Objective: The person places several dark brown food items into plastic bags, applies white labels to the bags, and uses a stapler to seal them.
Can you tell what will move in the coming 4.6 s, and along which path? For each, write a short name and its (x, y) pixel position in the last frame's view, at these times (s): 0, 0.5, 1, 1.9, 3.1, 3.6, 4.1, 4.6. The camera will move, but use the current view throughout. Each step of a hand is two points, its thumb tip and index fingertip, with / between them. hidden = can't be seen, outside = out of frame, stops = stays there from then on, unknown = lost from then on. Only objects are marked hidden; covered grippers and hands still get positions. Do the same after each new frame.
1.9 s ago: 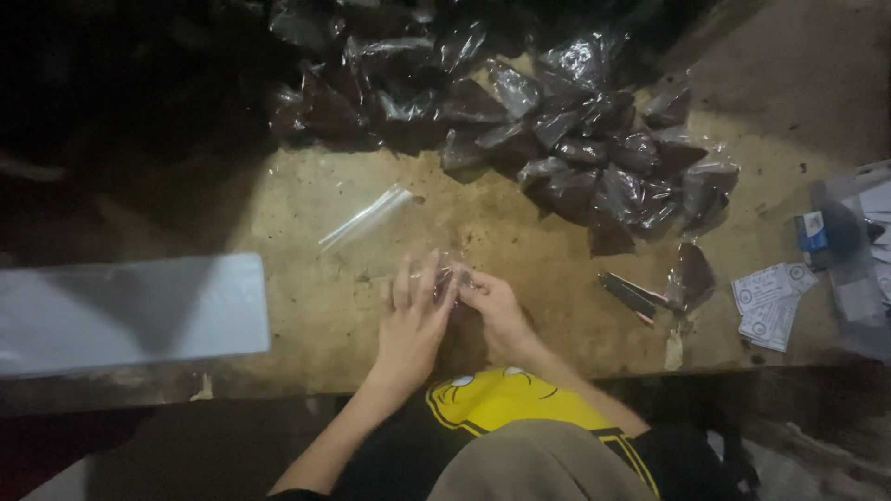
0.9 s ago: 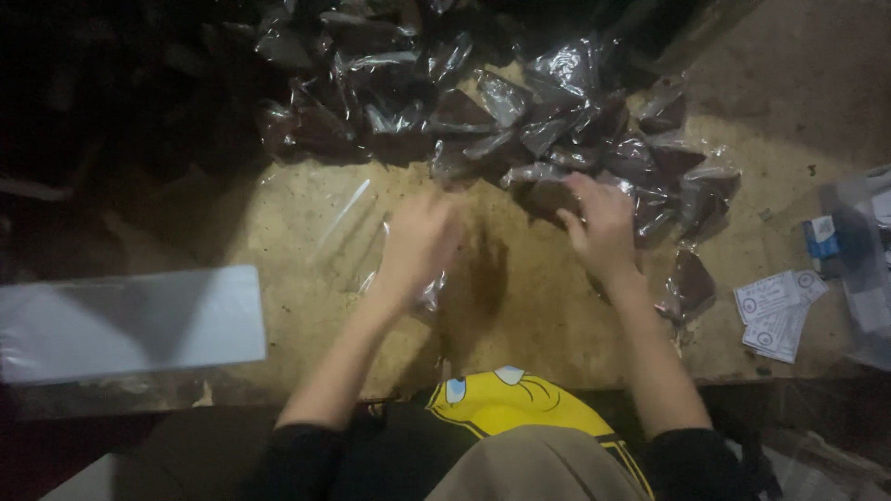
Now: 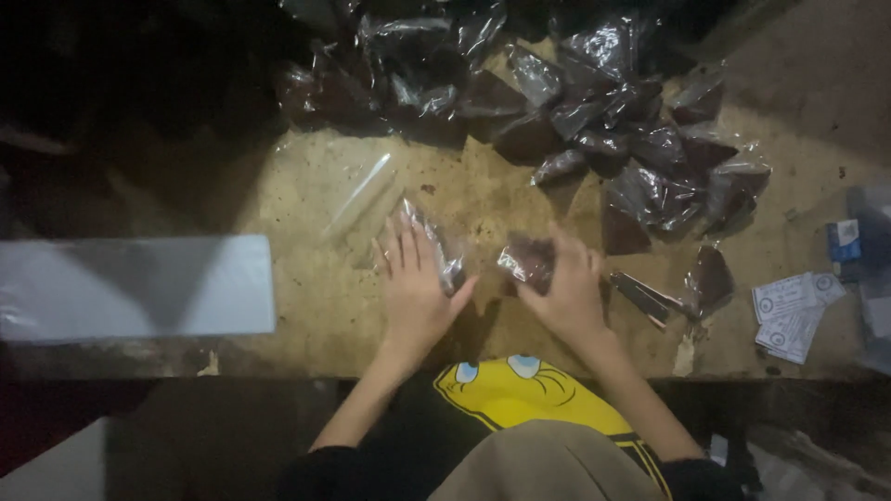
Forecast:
long clear plastic bag: (390, 230) (384, 212) (390, 215) (412, 219) (415, 211) (402, 209) (397, 212) (391, 209)
wrapped brown food wedge: (411, 264) (412, 239) (403, 231) (383, 204) (383, 198) (378, 193) (366, 195) (365, 193)
wrapped brown food wedge: (437, 253) (442, 252) (432, 235) hidden hidden hidden hidden hidden
wrapped brown food wedge: (529, 264) (497, 302) (467, 247) hidden hidden hidden hidden hidden
wrapped brown food wedge: (560, 171) (560, 171) (560, 171) (560, 171) (537, 250) (453, 253) (441, 262) (473, 293)
left hand: (461, 271)/(425, 219) (445, 266)/(448, 224) (464, 259)/(465, 222) (486, 257)/(466, 208) (464, 250)/(444, 212) (453, 254)/(448, 236) (411, 249)/(424, 236) (403, 242)/(413, 230)
right hand: (520, 284)/(551, 226) (514, 324)/(493, 287) (466, 251)/(474, 233) (543, 245)/(548, 228) (527, 282)/(507, 252) (449, 268)/(436, 236) (449, 264)/(447, 227) (478, 320)/(455, 255)

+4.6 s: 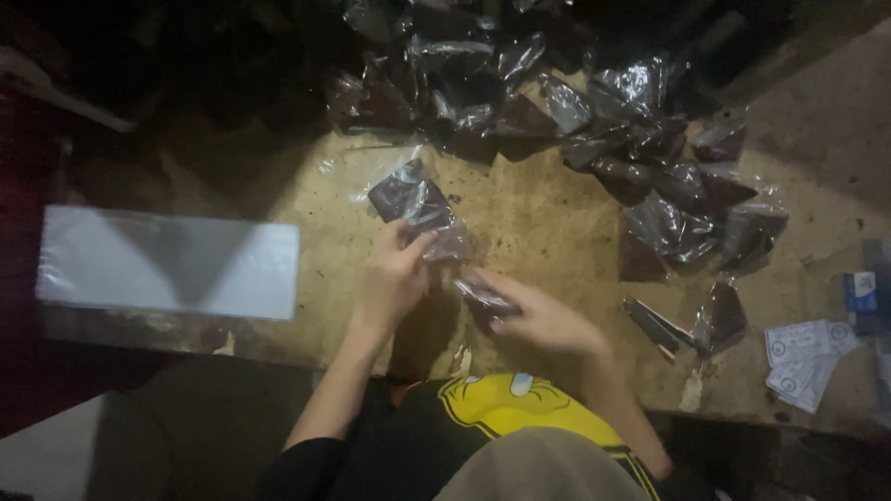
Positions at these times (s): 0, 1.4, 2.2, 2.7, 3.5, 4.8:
long clear plastic bag: (418, 212) (378, 204) (379, 194) (376, 205) stops
wrapped brown food wedge: (395, 193) (353, 178) (352, 162) (348, 169) stops
wrapped brown food wedge: (487, 298) (424, 253) hidden hidden hidden hidden
wrapped brown food wedge: (565, 104) (565, 104) (560, 93) (572, 109) (504, 237) (508, 294)
wrapped brown food wedge: (523, 120) (523, 120) (523, 120) (530, 159) (492, 177) (492, 177)
left hand: (424, 245)/(435, 234) (434, 282)/(427, 244) (408, 248)/(407, 206) (473, 216)/(448, 167) (522, 250)/(497, 195) (520, 263)/(512, 245)
right hand: (490, 325)/(474, 260) (437, 270)/(428, 249) (541, 112)/(548, 97) (545, 156)/(564, 121) (530, 260)/(528, 241) (513, 285)/(499, 298)

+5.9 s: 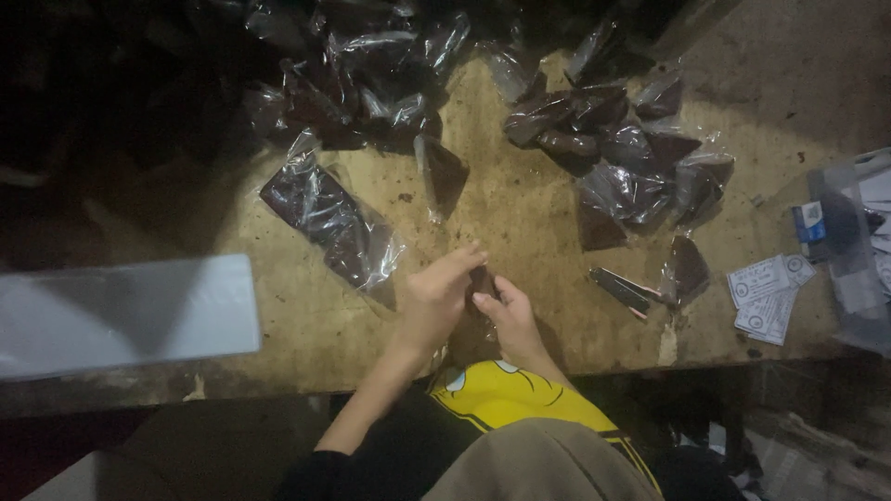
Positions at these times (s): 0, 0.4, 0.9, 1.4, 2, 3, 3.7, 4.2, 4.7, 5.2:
long clear plastic bag: (331, 223) (331, 223) (331, 223) (331, 223) (331, 223) (331, 223) (330, 211) (330, 211) (329, 206) (327, 203)
small stapler: (622, 291) (622, 291) (564, 268) (492, 258) (593, 273) hidden (619, 293) stops
wrapped brown food wedge: (480, 289) (470, 297) (480, 307) (470, 295) (505, 297) (446, 260) (365, 263) hidden hidden hidden
wrapped brown food wedge: (536, 120) (536, 120) (536, 120) (536, 120) (536, 120) (529, 119) (475, 259) (489, 234) (467, 259) (433, 276)
left hand: (471, 271)/(486, 255) (467, 275)/(465, 247) (482, 282)/(483, 275) (474, 283)/(474, 279) (508, 324)/(501, 272) (444, 293)/(441, 261) (403, 283)/(361, 243) (361, 274)/(338, 233) (369, 281)/(358, 237) (371, 273)/(370, 240)
right hand: (463, 296)/(468, 275) (539, 285)/(558, 259) (555, 247)/(551, 252) (505, 234)/(493, 258) (575, 273)/(589, 241) (517, 155)/(520, 137) (477, 269)/(480, 224) (493, 252)/(480, 219) (492, 282)/(487, 220) (450, 285)/(439, 251)

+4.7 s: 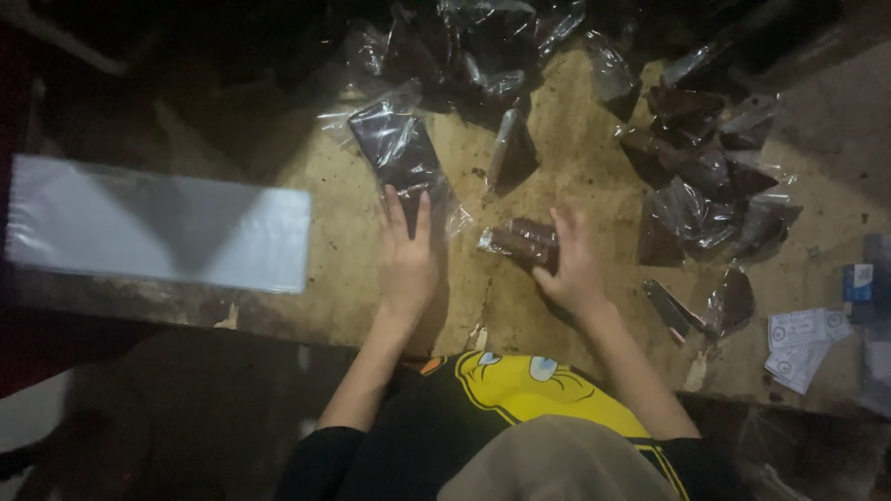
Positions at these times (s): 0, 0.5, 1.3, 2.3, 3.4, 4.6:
long clear plastic bag: (401, 160) (400, 157) (433, 192) (419, 196) (420, 191) (411, 166)
wrapped brown food wedge: (376, 127) (374, 124) (389, 155) (359, 136) hidden hidden
wrapped brown food wedge: (512, 152) (512, 152) (512, 152) (512, 152) (576, 158) (599, 227)
wrapped brown food wedge: (522, 244) (493, 252) (483, 225) hidden hidden hidden
wrapped brown food wedge: hidden hidden (414, 64) (414, 64) (407, 54) (371, 60)
left hand: (420, 245)/(424, 198) (424, 237)/(434, 203) (500, 264)/(503, 230) (456, 188)/(431, 148) (421, 80)/(385, 26) (514, 257)/(506, 263)
right hand: (535, 273)/(547, 211) (498, 266)/(499, 229) (488, 254)/(490, 250) (447, 256)/(449, 224) (557, 159)/(571, 130) (590, 261)/(570, 235)

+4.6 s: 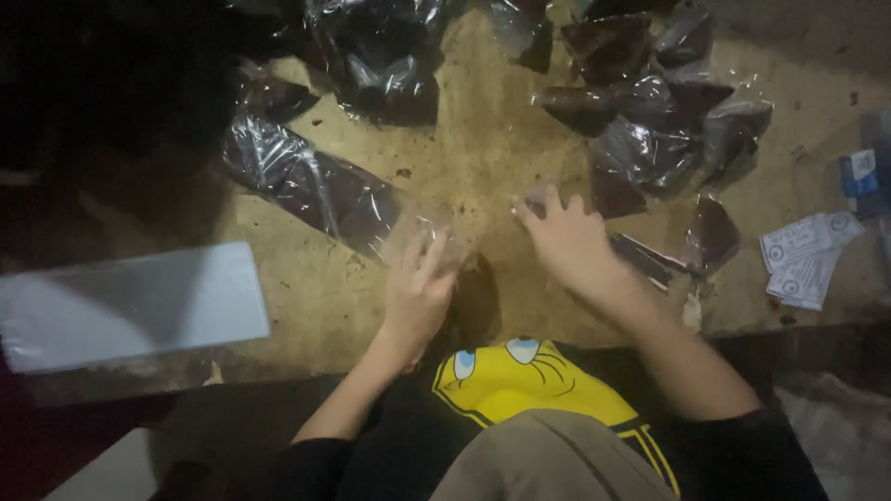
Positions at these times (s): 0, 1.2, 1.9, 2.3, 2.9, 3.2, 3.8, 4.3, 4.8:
long clear plastic bag: (334, 195) (360, 200) (379, 212) (367, 167) (352, 176) (367, 177) (370, 193) (404, 223) (403, 219)
white printed label: (794, 242) (794, 242) (794, 242) (794, 242) (794, 242) (814, 233) (455, 241) (441, 257) (429, 249)
wrapped brown food wedge: (537, 206) (493, 262) hidden hidden hidden hidden hidden hidden hidden
left hand: (455, 261)/(450, 269) (470, 268)/(486, 266) (499, 323)/(500, 304) (427, 241)/(427, 236) (501, 317)/(503, 292) (483, 292)/(486, 282) (490, 297)/(496, 294) (385, 221)/(392, 209) (408, 243)/(379, 192)
right hand: (538, 243)/(513, 219) (483, 254)/(473, 242) (404, 268)/(397, 249) (539, 292)/(538, 300) (797, 239)/(818, 233) (859, 247)/(855, 244) (489, 273)/(484, 270) (427, 274)/(442, 278) (417, 275)/(439, 305)

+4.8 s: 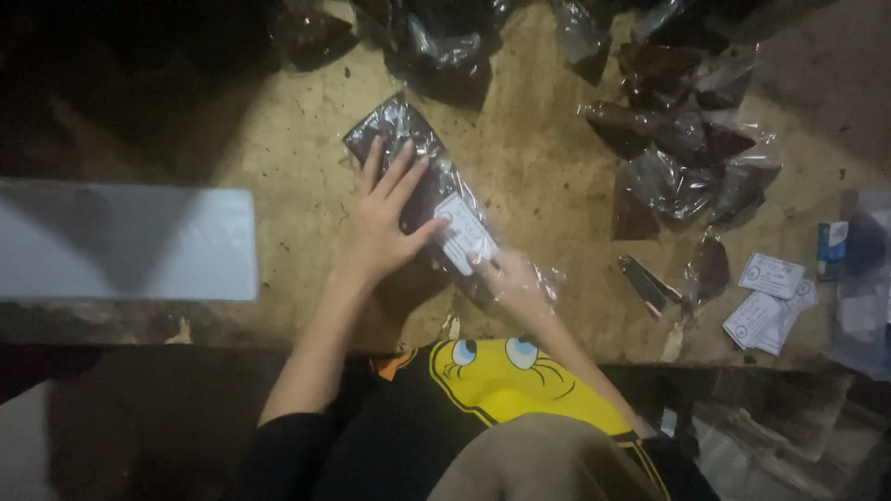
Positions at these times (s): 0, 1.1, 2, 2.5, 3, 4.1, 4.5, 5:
long clear plastic bag: (439, 195) (432, 195) (481, 177) (521, 213) (538, 232) (546, 240) (538, 265) (533, 260)
white printed label: (466, 231) (460, 232) (450, 189) hidden hidden hidden hidden hidden
left hand: (447, 220)/(428, 161) (424, 205)/(426, 165) (446, 208)/(401, 152) (548, 277)/(557, 222) (538, 261)/(528, 271) (537, 250)/(561, 253) (551, 268)/(561, 267) (531, 307)/(531, 300)
right hand: (451, 255)/(465, 290) (458, 246)/(473, 277) (539, 251)/(526, 228) (511, 257)/(537, 259) (598, 285)/(558, 281) (563, 216)/(568, 218) (532, 284)/(540, 212) (513, 315)/(528, 283)

